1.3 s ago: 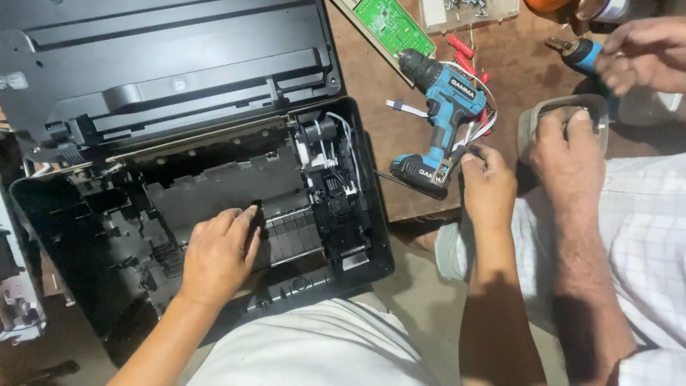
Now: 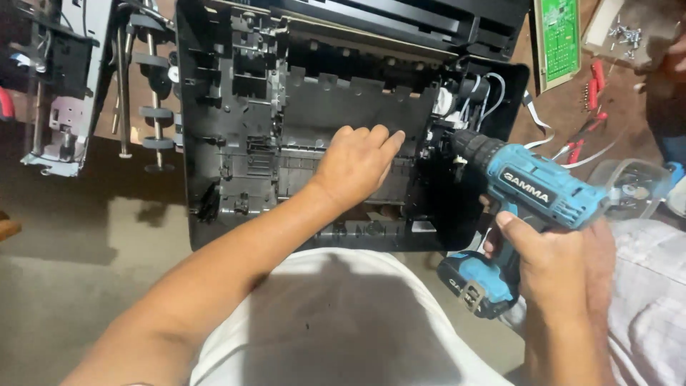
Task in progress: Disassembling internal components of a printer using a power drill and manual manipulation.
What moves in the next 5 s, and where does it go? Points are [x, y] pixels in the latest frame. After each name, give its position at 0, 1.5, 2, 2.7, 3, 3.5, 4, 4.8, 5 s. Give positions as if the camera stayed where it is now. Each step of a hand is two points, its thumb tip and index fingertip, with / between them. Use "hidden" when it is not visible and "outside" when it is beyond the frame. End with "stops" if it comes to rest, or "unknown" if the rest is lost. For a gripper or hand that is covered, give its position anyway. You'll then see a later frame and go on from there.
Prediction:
blue cordless drill: [527, 212] [501, 186] [500, 188] [502, 176] [506, 178] [526, 190] [546, 172] [533, 173] [532, 169]
left hand: [387, 155]/[401, 132] [380, 154]/[401, 134] [378, 157]/[401, 134] [380, 155]/[400, 136] [382, 154]/[393, 148] [431, 122]/[441, 120] [440, 126]/[441, 111] [444, 123]/[435, 117] [446, 123]/[438, 115]
right hand: [503, 214]/[517, 187] [486, 190]/[498, 150] [488, 193]/[495, 156] [489, 182]/[490, 172] [494, 186]/[492, 184] [510, 195]/[508, 178] [523, 183]/[527, 167] [515, 181]/[520, 173] [515, 173]/[523, 178]

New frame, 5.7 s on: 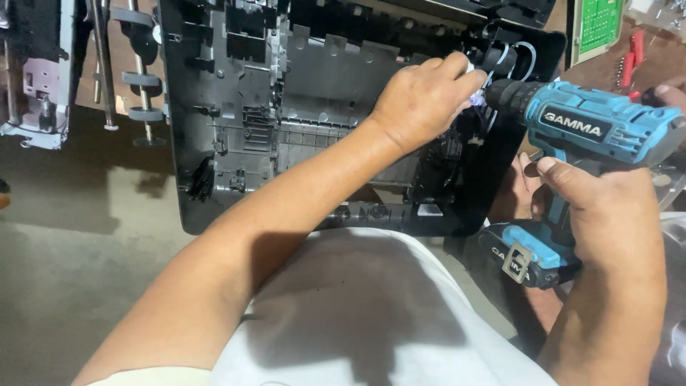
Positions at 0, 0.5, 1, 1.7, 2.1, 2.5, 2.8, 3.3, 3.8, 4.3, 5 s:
blue cordless drill: [566, 153] [600, 196] [626, 129] [593, 120] stops
small silver screw: hidden hidden [570, 46] [510, 75] [508, 76] [578, 76] [677, 79] hidden hidden hidden hidden
left hand: [464, 100]/[476, 77] [469, 87]/[474, 92] [432, 105]/[430, 101] [454, 94]/[452, 109] [473, 104]/[465, 117] [570, 91]/[565, 81] [679, 94]/[666, 78] [515, 136]/[513, 126] [430, 100]/[429, 84] stops
right hand: [545, 161]/[554, 142] [567, 200]/[573, 170] [628, 124]/[594, 117] [591, 120]/[563, 118] [579, 110]/[565, 131] [613, 104]/[607, 120] [657, 52]/[645, 42] outside/[657, 25] [512, 82]/[539, 43] [534, 40]/[529, 71] [501, 72]/[532, 52]

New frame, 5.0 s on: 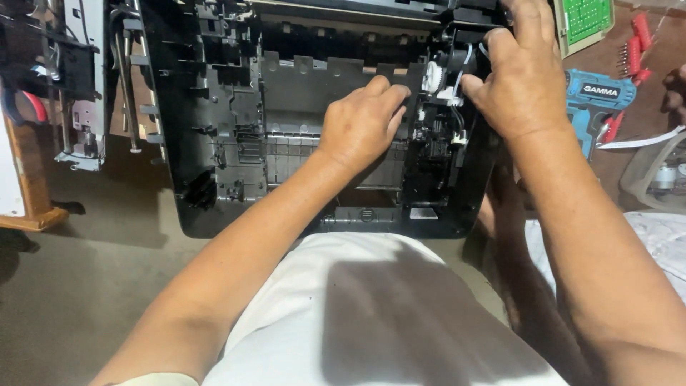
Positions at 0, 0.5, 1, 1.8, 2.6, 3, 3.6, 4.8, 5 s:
pump assembly with white gear and tubes: [452, 66] [453, 69] [454, 70] [458, 66] [459, 63] [465, 60] [469, 59] [459, 62] [457, 60]
left hand: [400, 109]/[403, 95] [399, 111]/[403, 96] [399, 110]/[404, 96] [399, 109]/[404, 96] [437, 118]/[439, 96] [473, 89]/[455, 91] [443, 73]/[432, 70] [444, 73]/[429, 87] [446, 74]/[432, 81]
right hand: [471, 76]/[497, 53] [459, 116]/[473, 89] [467, 106]/[482, 107] [485, 83]/[492, 85] [468, 101]/[478, 86] [450, 94]/[463, 79] [467, 100]/[464, 89] [474, 71]/[486, 40] [474, 60]/[478, 39]

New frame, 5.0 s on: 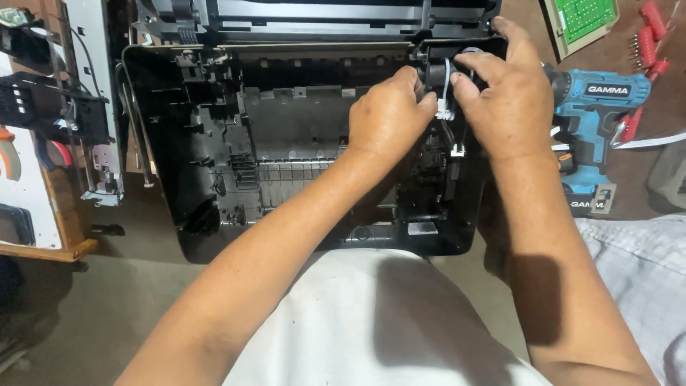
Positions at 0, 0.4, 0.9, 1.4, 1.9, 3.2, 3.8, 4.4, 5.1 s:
pump assembly with white gear and tubes: [439, 81] [446, 80] [451, 81] [450, 79] [455, 76] [440, 85] [435, 80] [432, 79] [446, 84]
left hand: [429, 96]/[416, 103] [450, 87]/[420, 73] [434, 90]/[436, 89] [454, 96]/[438, 81] [457, 82]/[435, 75] [425, 88]/[412, 71] [384, 75]/[384, 47] [356, 42]/[367, 43] [349, 34]/[356, 51]
right hand: [459, 78]/[461, 57] [466, 77]/[460, 61] [457, 85]/[462, 60] [460, 86]/[459, 63] [467, 71]/[462, 60] [464, 45]/[475, 47] [470, 54]/[462, 61] [451, 46]/[453, 61] [474, 56]/[474, 61]

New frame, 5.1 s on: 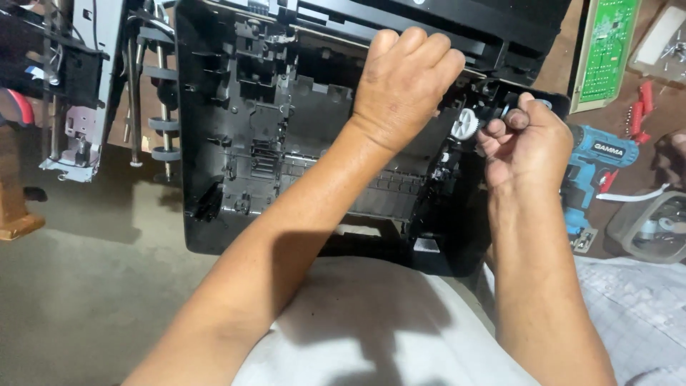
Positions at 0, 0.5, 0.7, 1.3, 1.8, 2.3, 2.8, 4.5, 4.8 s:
pump assembly with white gear and tubes: [486, 116] [486, 115] [485, 113] [494, 120] [486, 131] stops
small black plastic carriage piece: hidden hidden hidden hidden [464, 174] [461, 169] [465, 169] [446, 185] [473, 222]
left hand: [433, 55]/[439, 74] [449, 59]/[453, 65] [452, 59]/[458, 71] [460, 60]/[452, 71] [417, 73]/[424, 88] [356, 103]/[358, 113] [376, 106]/[374, 115] [452, 68]/[432, 77] [451, 64]/[439, 78]
right hand: [525, 99]/[525, 104] [520, 96]/[521, 103] [510, 94]/[508, 98] [519, 106]/[518, 115] [471, 186]/[472, 168] [459, 177]/[466, 178] [467, 176]/[469, 183] [507, 206]/[507, 227] [492, 224]/[484, 240]

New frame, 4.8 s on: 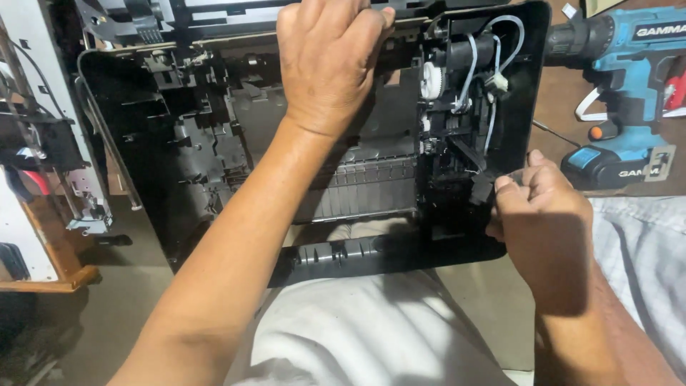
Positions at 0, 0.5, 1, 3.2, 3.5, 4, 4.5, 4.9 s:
small black plastic carriage piece: [481, 187] [420, 175] [433, 187] [439, 189] [449, 194] [448, 178] [448, 168] [440, 148]
left hand: [382, 7]/[372, 29] [371, 11]/[375, 27] [380, 32]/[385, 25] [430, 207]/[429, 184] [444, 212]/[442, 204] [440, 220]/[448, 211] [406, 158]/[408, 145] [382, 132]/[391, 119]
right hand: [505, 184]/[500, 205] [525, 159]/[498, 170] [445, 227]/[447, 219] [438, 233]/[446, 205] [466, 238]/[466, 202] [455, 206]/[455, 165] [457, 169]/[459, 144] [434, 152]/[442, 144]

